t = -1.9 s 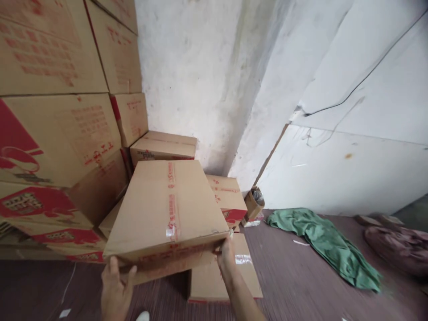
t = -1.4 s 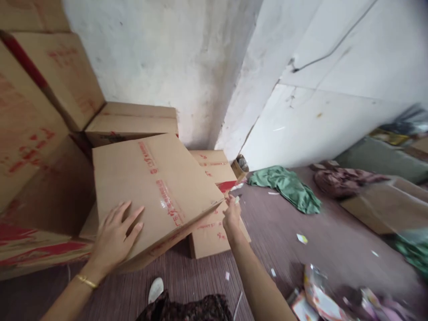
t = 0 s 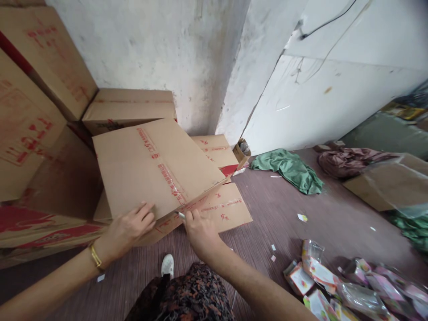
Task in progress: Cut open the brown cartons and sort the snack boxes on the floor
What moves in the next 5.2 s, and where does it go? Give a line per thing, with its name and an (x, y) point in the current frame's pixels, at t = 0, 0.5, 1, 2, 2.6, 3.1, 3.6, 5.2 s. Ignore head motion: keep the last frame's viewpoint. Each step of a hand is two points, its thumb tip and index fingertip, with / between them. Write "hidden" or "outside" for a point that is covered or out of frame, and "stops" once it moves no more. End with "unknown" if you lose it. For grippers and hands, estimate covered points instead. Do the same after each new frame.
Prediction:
brown carton with red printed tape: (155, 171) (155, 173) (157, 174) (159, 172) (160, 172) (161, 182) (162, 179) (153, 164)
small pale utility knife: (182, 215) (180, 216) (195, 199) (181, 206) (196, 201) (222, 197) (160, 136) (129, 134)
left hand: (152, 222)/(151, 221) (153, 222)/(151, 223) (152, 222)/(151, 222) (144, 224)/(151, 223) (141, 224)/(149, 226) (142, 199)/(144, 193) (116, 137)/(115, 140) (111, 133)/(118, 141)
right hand: (188, 221)/(187, 221) (189, 218)/(188, 219) (204, 205)/(201, 207) (191, 209)/(190, 212) (210, 200)/(208, 202) (222, 200)/(218, 206) (161, 136)/(165, 143) (125, 130)/(130, 135)

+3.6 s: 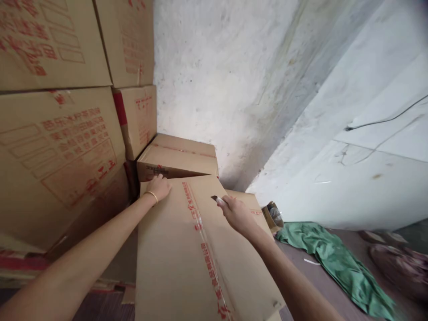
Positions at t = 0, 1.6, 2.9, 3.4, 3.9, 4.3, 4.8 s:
brown carton with red printed tape: (199, 245) (193, 220) (196, 234) (197, 238) (197, 245) (191, 238) (186, 226)
small pale utility knife: (219, 201) (177, 178) hidden hidden (187, 183) (206, 229) (221, 264)
left hand: (169, 183)/(164, 183) (164, 176)/(166, 184) (169, 174)/(170, 183) (169, 174)/(171, 181) (169, 173)/(171, 178) (171, 170)/(171, 172) (172, 169)/(168, 171)
right hand: (221, 202)/(222, 210) (176, 175)/(177, 179) unknown

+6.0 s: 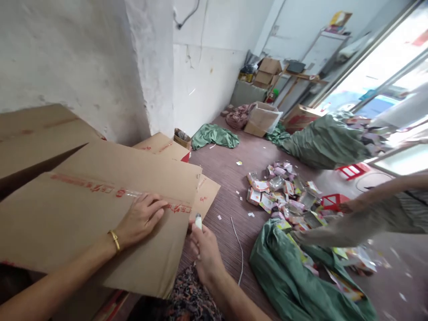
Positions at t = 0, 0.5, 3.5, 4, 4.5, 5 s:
brown carton with red printed tape: (107, 210) (99, 211) (106, 226) (96, 237) (98, 247) (81, 254)
small pale utility knife: (199, 223) (196, 235) hidden (147, 207) (146, 206) (132, 202)
left hand: (162, 210)/(168, 206) (180, 203)/(173, 213) (80, 186)/(78, 200) (76, 201)/(75, 217) (73, 209)/(72, 221) (71, 225)/(78, 224)

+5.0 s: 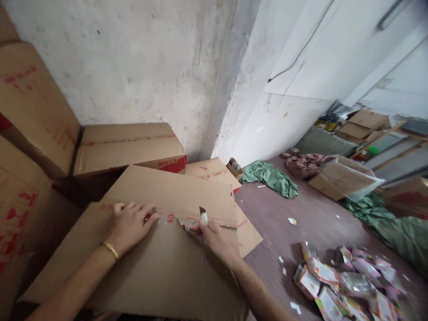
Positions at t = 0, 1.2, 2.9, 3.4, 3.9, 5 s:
brown carton with red printed tape: (157, 241) (177, 243) (214, 255) (197, 283) (194, 277) (200, 247)
small pale utility knife: (204, 218) (225, 230) (253, 224) (181, 188) (179, 180) (209, 169)
left hand: (157, 211)/(157, 211) (193, 248)/(198, 258) (239, 257)/(233, 265) outside (189, 310)/outside (188, 289)/(187, 295)
right hand: (195, 217)/(189, 228) (225, 222)/(224, 222) (253, 227)/(242, 235) (186, 186)/(180, 186) (175, 182)/(177, 186) (206, 168)/(204, 176)

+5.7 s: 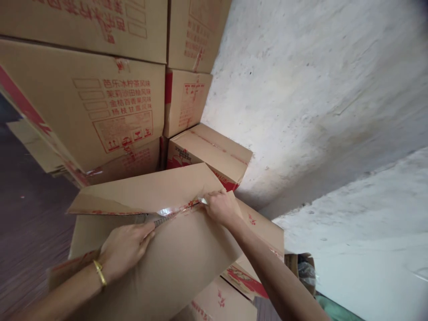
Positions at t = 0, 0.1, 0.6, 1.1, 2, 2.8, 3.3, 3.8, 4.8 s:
brown carton with red printed tape: (160, 236) (161, 238) (162, 237) (159, 239) (164, 238) (164, 243) (160, 239) (162, 233) (170, 225)
small pale utility knife: (203, 202) (206, 203) (217, 218) (199, 218) (205, 243) (199, 237) (182, 246) (179, 255) (179, 248)
left hand: (151, 231)/(148, 240) (147, 234)/(145, 245) (132, 257)/(142, 266) (129, 262)/(146, 268) (185, 231)/(185, 229) (137, 225)/(137, 221) (145, 202)/(144, 209) (181, 220)/(190, 191) (183, 203)/(193, 197)
right hand: (206, 203)/(206, 206) (208, 205)/(206, 207) (213, 212)/(212, 218) (199, 216)/(196, 219) (203, 229)/(203, 238) (194, 229)/(193, 233) (175, 235)/(181, 241) (179, 239)/(179, 239) (180, 236)/(184, 241)

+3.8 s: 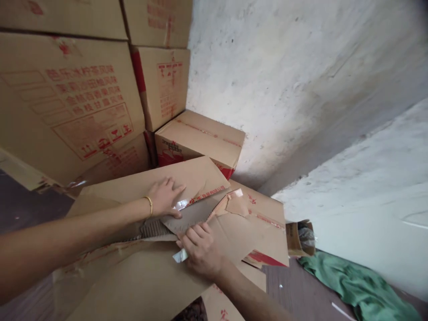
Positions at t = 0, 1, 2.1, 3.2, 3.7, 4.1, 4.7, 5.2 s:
brown carton with red printed tape: (160, 236) (167, 227) (172, 212) (145, 236) (140, 226) (144, 218) (149, 229) (147, 226)
small pale utility knife: (181, 256) (180, 249) (178, 237) (178, 209) (175, 241) outside outside (196, 234)
left hand: (179, 218)/(184, 186) (178, 200)/(188, 192) (165, 169)/(168, 158) (153, 207)/(162, 210) (179, 216)/(172, 211) (180, 220)/(173, 211) (174, 224)/(166, 220) (170, 222)/(161, 222)
right hand: (178, 240)/(179, 239) (179, 237)/(184, 240) (179, 222)/(180, 228) (178, 209)/(179, 195) (182, 241)/(181, 219) outside outside (196, 241)/(203, 225)

